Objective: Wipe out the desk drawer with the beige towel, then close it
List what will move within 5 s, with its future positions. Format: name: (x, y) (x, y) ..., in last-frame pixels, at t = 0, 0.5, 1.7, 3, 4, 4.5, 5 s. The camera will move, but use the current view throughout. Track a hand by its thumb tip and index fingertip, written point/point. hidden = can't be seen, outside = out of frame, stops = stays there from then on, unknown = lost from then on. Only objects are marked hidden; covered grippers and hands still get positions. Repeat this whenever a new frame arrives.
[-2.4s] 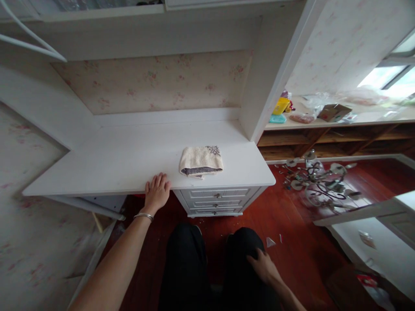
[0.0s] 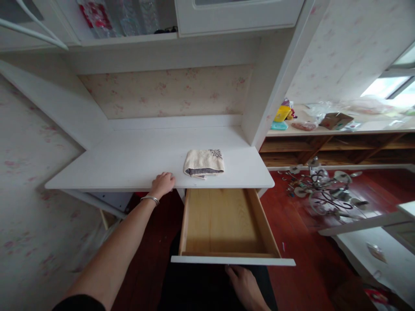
beige towel: (204, 162) (206, 162) (217, 210) (207, 203) (208, 204) (237, 208) (236, 206)
left hand: (173, 177)/(172, 177) (196, 163)/(190, 165) (221, 226)/(226, 218) (201, 212)/(209, 200) (222, 202)/(216, 191) (252, 205)/(247, 193) (245, 223)/(246, 201)
right hand: (229, 264)/(225, 278) (229, 273)/(226, 289) (228, 274)/(233, 290) (228, 273)/(230, 290) unknown

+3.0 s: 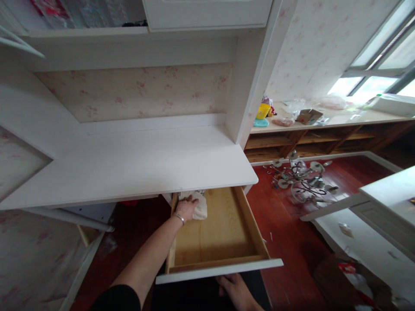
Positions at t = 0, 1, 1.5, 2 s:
beige towel: (195, 206) (197, 206) (225, 206) (224, 205)
left hand: (189, 215)/(197, 202) (210, 202)/(204, 192) (239, 203)/(234, 191) (233, 221)/(233, 199)

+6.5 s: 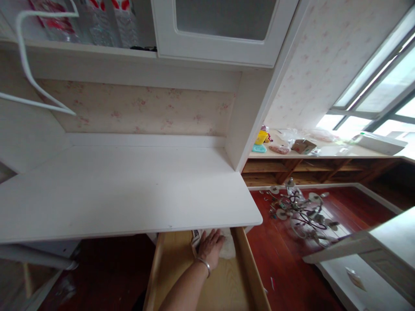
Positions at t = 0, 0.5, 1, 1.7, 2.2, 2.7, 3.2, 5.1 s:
beige towel: (215, 243) (215, 245) (215, 245) (214, 248) (218, 244) (227, 264) (222, 304) (188, 243)
left hand: (217, 250)/(225, 239) (217, 259)/(226, 244) (217, 263)/(226, 248) (216, 269)/(226, 252) (221, 263)/(229, 246) (231, 292)/(240, 280) outside (199, 236)/(193, 225)

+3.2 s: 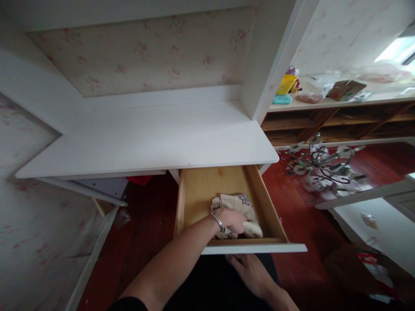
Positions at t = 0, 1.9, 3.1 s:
beige towel: (236, 215) (206, 180) (257, 215)
left hand: (238, 232)/(243, 230) (215, 175)/(209, 168) (259, 225)/(265, 220)

